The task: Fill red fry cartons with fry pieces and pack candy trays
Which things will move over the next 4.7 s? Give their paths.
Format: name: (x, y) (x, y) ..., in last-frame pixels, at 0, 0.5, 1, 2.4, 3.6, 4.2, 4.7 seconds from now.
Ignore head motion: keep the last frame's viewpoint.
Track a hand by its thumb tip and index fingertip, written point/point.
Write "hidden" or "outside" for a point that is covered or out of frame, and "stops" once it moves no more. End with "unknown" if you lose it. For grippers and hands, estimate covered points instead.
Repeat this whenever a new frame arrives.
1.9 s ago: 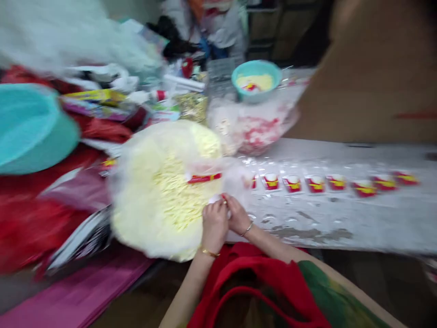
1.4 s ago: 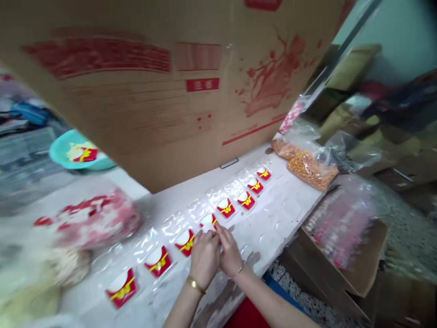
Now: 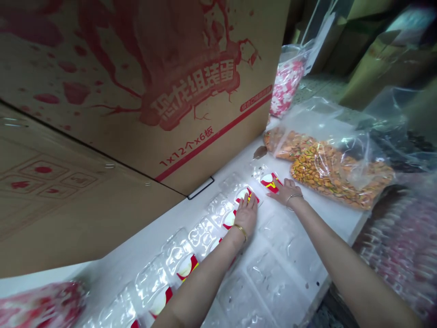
red fry carton: (271, 182) (259, 201) hidden hidden hidden hidden hidden
left hand: (252, 214)/(258, 200) (222, 291)/(226, 271) unknown

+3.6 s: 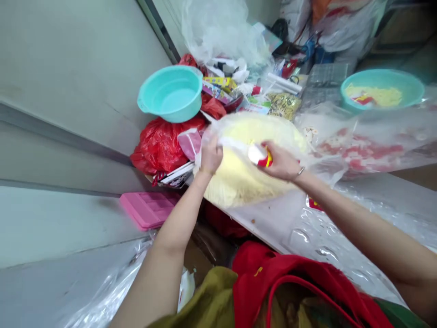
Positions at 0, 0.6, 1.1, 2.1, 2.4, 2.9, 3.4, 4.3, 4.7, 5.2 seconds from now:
red fry carton: (260, 156) (273, 215) (268, 206) (259, 196) (262, 196) (261, 196) (267, 195) (269, 199) (271, 197) (261, 192)
large plastic bag of fry pieces: (251, 162) (252, 172) stops
handful of yellow fry pieces: hidden hidden hidden (255, 189) (256, 190) (258, 191) (263, 194) hidden hidden hidden
left hand: (218, 149)/(223, 146) (238, 223)/(239, 222) (247, 182)/(243, 180) (257, 196)/(254, 195) (257, 190)/(255, 189) (257, 188)/(254, 186) (258, 195)/(256, 193) (262, 188)/(262, 186) (252, 179)/(249, 180) (257, 187)/(252, 189)
right hand: (256, 163)/(261, 147) (269, 225)/(268, 203) (262, 217)/(270, 195) (253, 203)/(260, 186) (256, 203)/(263, 186) (254, 204)/(263, 186) (262, 202)/(272, 184) (264, 206)/(273, 190) (264, 205)/(275, 188) (255, 198)/(262, 182)

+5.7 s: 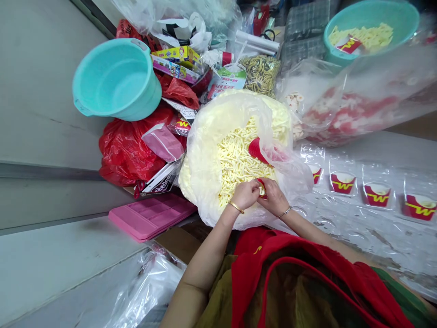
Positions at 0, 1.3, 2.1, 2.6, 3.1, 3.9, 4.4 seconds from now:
red fry carton: (261, 189) (265, 186) outside outside outside outside hidden
left hand: (258, 189)/(260, 193) (260, 183)/(256, 184) outside outside outside outside (317, 201)/(307, 193)
right hand: (256, 195)/(258, 180) (260, 195)/(267, 176) (425, 225)/outside outside unknown

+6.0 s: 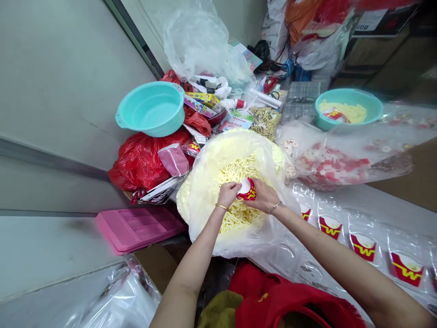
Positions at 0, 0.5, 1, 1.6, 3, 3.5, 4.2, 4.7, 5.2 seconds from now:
red fry carton: (247, 190) (227, 179) (257, 217) (257, 210) (255, 212) (252, 215) (255, 213) (249, 210) (256, 214)
stack of red fry cartons: (257, 192) (252, 183) (261, 185) stops
handful of yellow fry pieces: hidden hidden hidden hidden (240, 208) (251, 208) hidden hidden hidden
left hand: (242, 184)/(242, 189) (219, 180)/(219, 184) (239, 199)/(238, 198) (233, 188)/(229, 193) (237, 208)/(239, 207) (249, 212)/(248, 213) (235, 193)/(234, 197) (247, 209)/(241, 212) (251, 209)/(252, 209)
right hand: (246, 200)/(249, 179) (246, 191)/(246, 176) (251, 222)/(257, 200) (251, 219)/(259, 198) (253, 220)/(258, 202) (247, 223)/(249, 205) (251, 222)/(257, 203) (245, 217)/(248, 198) (254, 223)/(258, 206)

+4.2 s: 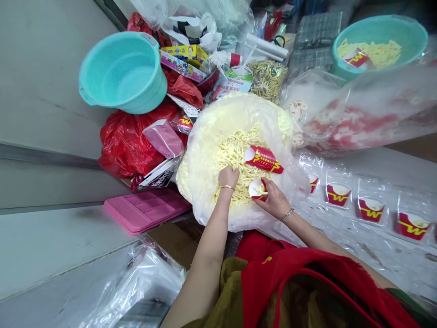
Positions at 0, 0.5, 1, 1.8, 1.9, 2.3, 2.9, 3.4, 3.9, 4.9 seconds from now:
red fry carton: (258, 190) (252, 187) (260, 190) (260, 191) (261, 190) (257, 185) (260, 191) (278, 208) outside outside
left hand: (235, 170)/(234, 174) (250, 187)/(243, 189) (254, 185)/(255, 185) (242, 170)/(241, 172) (242, 170)/(240, 172) (245, 179)/(237, 180) (265, 198)/(265, 197) (288, 228)/(290, 219) outside outside
right hand: (255, 199)/(261, 179) (248, 194)/(250, 175) (258, 199)/(261, 182) (256, 198)/(261, 180) (257, 199)/(263, 180) (253, 193)/(261, 174) (263, 197)/(261, 182) (282, 215)/(281, 200) outside outside

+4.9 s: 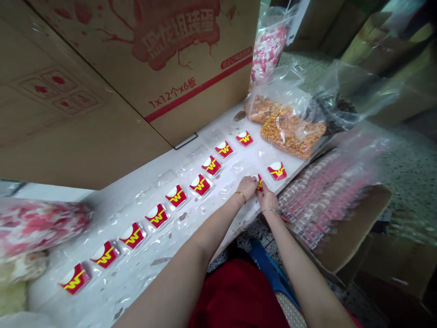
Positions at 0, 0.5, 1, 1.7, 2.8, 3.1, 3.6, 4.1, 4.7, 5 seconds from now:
left hand: (258, 187)/(258, 188) (161, 277)/(164, 264) outside outside outside outside outside outside outside outside

